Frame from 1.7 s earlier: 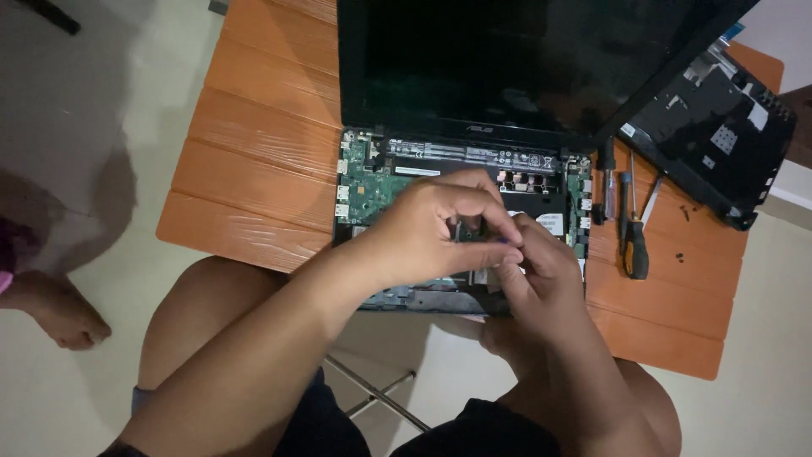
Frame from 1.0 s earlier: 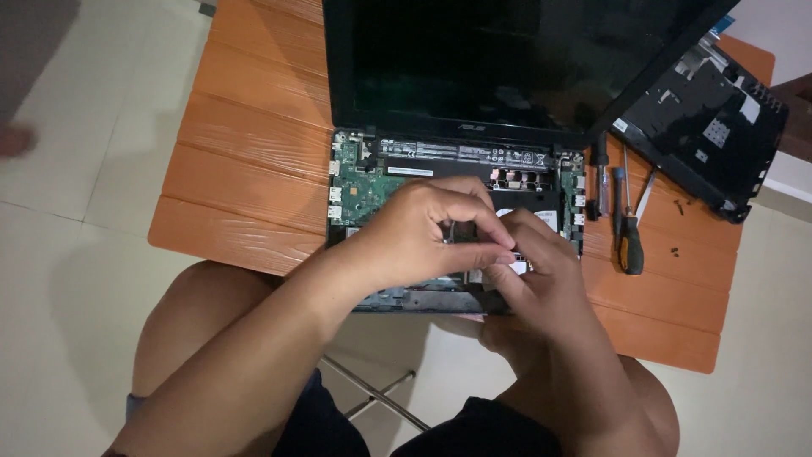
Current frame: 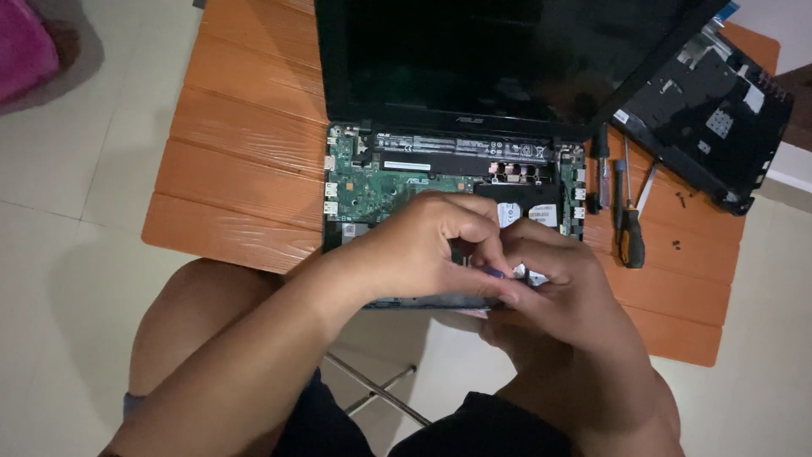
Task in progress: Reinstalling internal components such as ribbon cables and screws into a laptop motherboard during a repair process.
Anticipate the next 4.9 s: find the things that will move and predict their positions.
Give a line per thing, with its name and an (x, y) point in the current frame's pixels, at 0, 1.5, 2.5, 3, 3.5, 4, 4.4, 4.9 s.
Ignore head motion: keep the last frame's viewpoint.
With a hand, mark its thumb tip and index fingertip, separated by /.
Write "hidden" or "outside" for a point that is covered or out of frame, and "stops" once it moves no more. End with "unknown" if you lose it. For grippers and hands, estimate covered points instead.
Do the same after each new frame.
clear purple-handled screwdriver: (495, 272) (501, 267) (505, 238) (501, 246) (509, 247) (511, 247) (523, 248) (551, 207)
left hand: (513, 296)/(499, 277) (485, 287)/(502, 266) (494, 261)/(499, 246) (487, 266)/(487, 241) (495, 268)/(474, 261) (496, 264)/(479, 260) (505, 260)/(495, 257) (475, 213)/(473, 211)
right hand: (478, 285)/(499, 287) (637, 197)/(631, 201) (592, 200)/(585, 205) (545, 189)/(540, 171) (605, 171)/(610, 150) (524, 241)/(547, 199) (519, 245)/(524, 200) (544, 225)/(548, 206)

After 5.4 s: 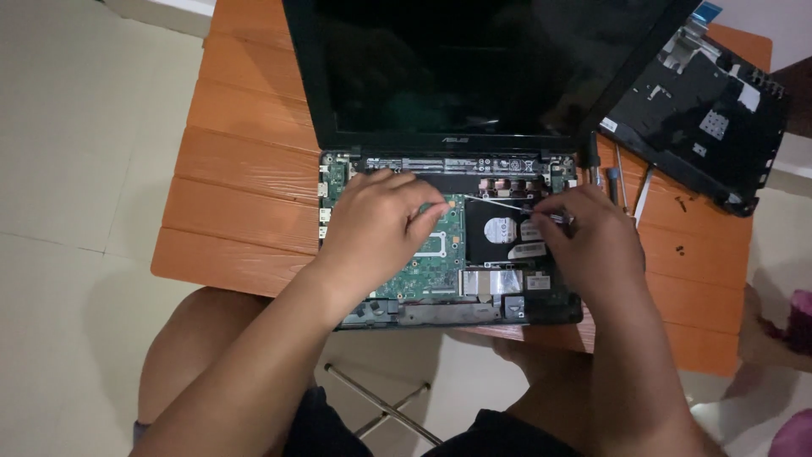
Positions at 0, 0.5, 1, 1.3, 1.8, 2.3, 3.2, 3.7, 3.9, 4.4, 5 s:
clear purple-handled screwdriver: (525, 211) (506, 207) (523, 210) stops
black precision screwdriver with yellow cap: hidden hidden (509, 235) (514, 227) (514, 231) (507, 245) (484, 269) (487, 244) (487, 243) (555, 237) (492, 259)
left hand: (443, 209)/(443, 208) (479, 249)/(482, 245) (487, 260)/(490, 260) (481, 247)/(483, 248) (484, 252)/(479, 251) (492, 263)/(491, 255) (497, 264)/(509, 248) (478, 234)/(482, 212) (475, 229)/(481, 213) (472, 235)/(469, 222) (469, 232)/(463, 231)
right hand: (538, 220)/(536, 206) (539, 219)/(522, 178) (537, 226)/(532, 180) (563, 214)/(534, 184) (566, 216)/(557, 209) (536, 230)/(532, 228) (521, 241)/(525, 235) (474, 273)/(470, 277) (474, 267)/(478, 281) (552, 241)/(560, 231) (504, 250)/(495, 247)

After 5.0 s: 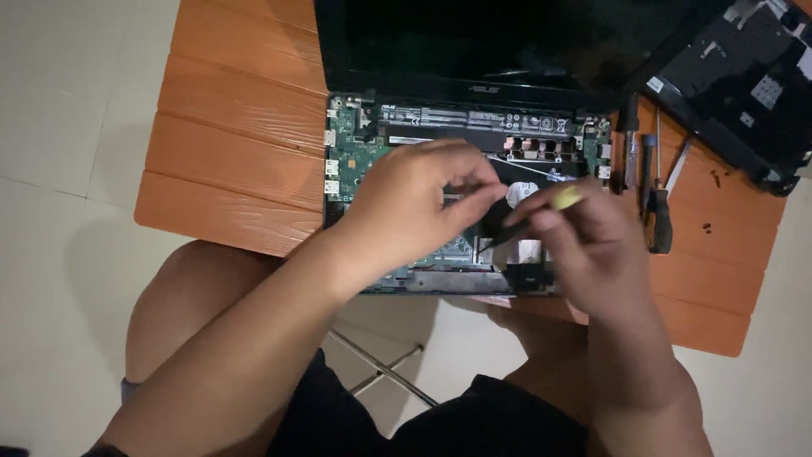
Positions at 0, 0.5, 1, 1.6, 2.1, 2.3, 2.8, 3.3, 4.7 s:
black precision screwdriver with yellow cap: (520, 226) (522, 221) (519, 227) (512, 247) (513, 249) (511, 243) (505, 252) stops
left hand: (498, 194)/(492, 192) (522, 224)/(523, 210) (518, 231)/(521, 220) (517, 262)/(518, 248) (517, 263)/(531, 253) (515, 261)/(529, 246) (499, 264)/(484, 249) (497, 265)/(494, 240) (499, 273)/(484, 247)
right hand: (536, 217)/(524, 213) (510, 232)/(513, 231) (506, 237)/(509, 236) (502, 255)/(503, 242) (499, 254)/(493, 253) (531, 273)/(540, 211) (489, 268)/(497, 247) (492, 266)/(502, 248) (489, 265)/(506, 242)

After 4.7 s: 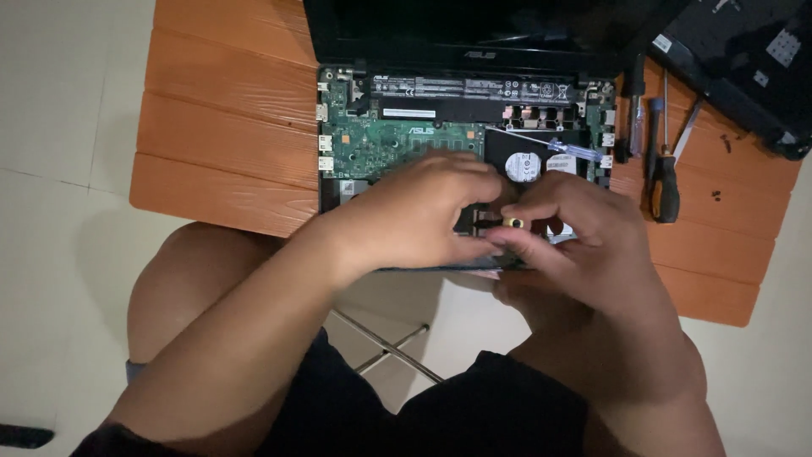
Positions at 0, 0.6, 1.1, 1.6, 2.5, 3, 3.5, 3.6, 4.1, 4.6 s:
black precision screwdriver with yellow cap: (500, 223) (502, 224) (499, 208) (486, 174) (423, 89) (395, 69) (395, 75) (393, 75) (374, 68) (380, 70)
left hand: (499, 250)/(484, 224) (488, 234)/(475, 226) (495, 226)/(484, 212) (504, 204)/(477, 192) (446, 96)/(436, 89) (406, 56)/(402, 63) (401, 59)/(392, 64) (402, 61)/(386, 71) (383, 52)/(370, 64) (392, 54)/(380, 67)
right hand: (489, 241)/(506, 218) (487, 241)/(503, 219) (492, 237)/(490, 217) (480, 231)/(477, 223) (585, 196)/(590, 175) (751, 192)/(731, 199) (744, 197)/(727, 203) (744, 200)/(728, 202) (740, 206)/(723, 201) (737, 204)/(721, 201)

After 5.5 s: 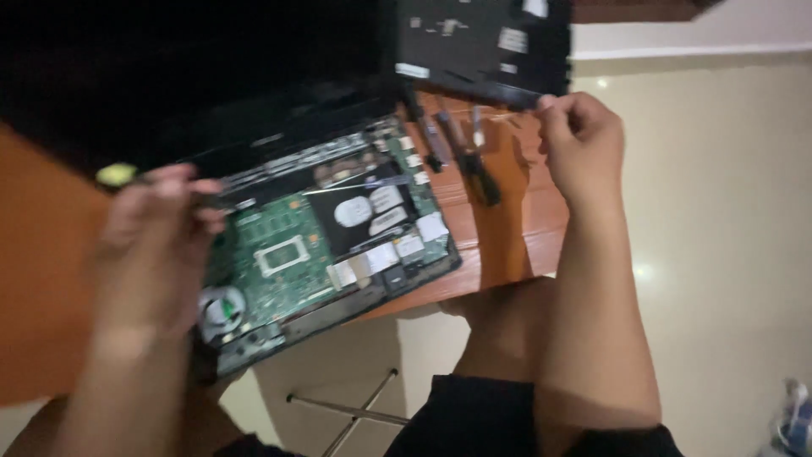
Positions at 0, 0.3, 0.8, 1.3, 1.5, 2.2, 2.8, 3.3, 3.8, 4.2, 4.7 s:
black precision screwdriver with yellow cap: (159, 185) (270, 214) (396, 174) (469, 123) (472, 121) (461, 140) (461, 138) (458, 138) (458, 144) (451, 147) (447, 148)
left hand: (175, 187)/(182, 178) (271, 215)/(310, 218) (317, 250)/(328, 273) (324, 288)/(347, 282) (339, 289)/(351, 294) (341, 294)/(352, 297) (341, 300)/(356, 289) (338, 287)/(352, 291) (340, 290)/(357, 265) (352, 287)/(354, 248) (348, 284)/(348, 256)
right hand: (548, 100)/(544, 125) (398, 171)/(381, 174) (394, 144)/(380, 165) (502, 89)/(488, 112) (504, 87)/(491, 111) (486, 93)/(476, 115) (484, 92)/(472, 115) (478, 96)/(466, 111) (476, 99)/(466, 121) (471, 100)/(460, 127) (465, 103)/(454, 128)

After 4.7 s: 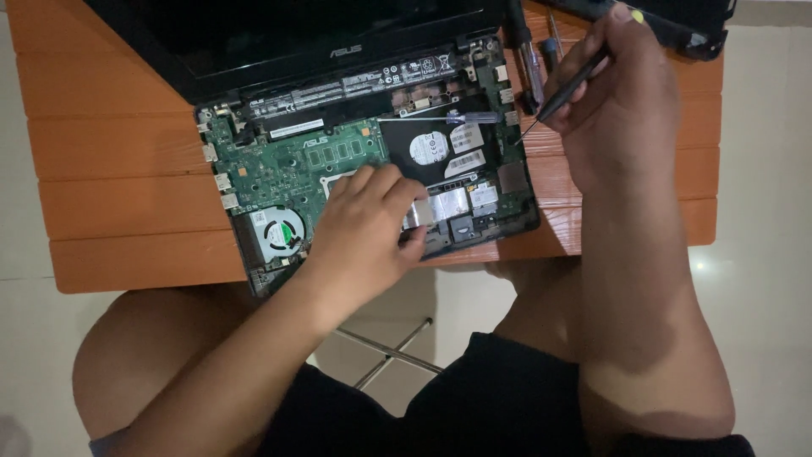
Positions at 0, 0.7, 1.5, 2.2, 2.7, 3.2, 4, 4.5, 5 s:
black precision screwdriver with yellow cap: (575, 81) (574, 84) (476, 183) (443, 191) (441, 192) (440, 193) (431, 190) stops
white flat ribbon cable: (439, 207) (438, 208) (439, 209) (413, 210) (411, 212) stops
left hand: (417, 229)/(421, 199) (425, 234)/(418, 206) (440, 231)/(431, 240) (377, 222)/(371, 213) (384, 229)/(393, 199) (373, 215)/(376, 197) (378, 221)/(383, 203) (381, 222)/(378, 216) (379, 219)/(374, 216)
right hand: (618, 20)/(592, 55) (615, 22)/(592, 56) (445, 208)/(431, 200) (426, 211)/(425, 195) (426, 204)/(424, 194) (424, 202)/(422, 194) (423, 203)/(416, 189) (421, 201)/(416, 202) (417, 203)/(428, 207)

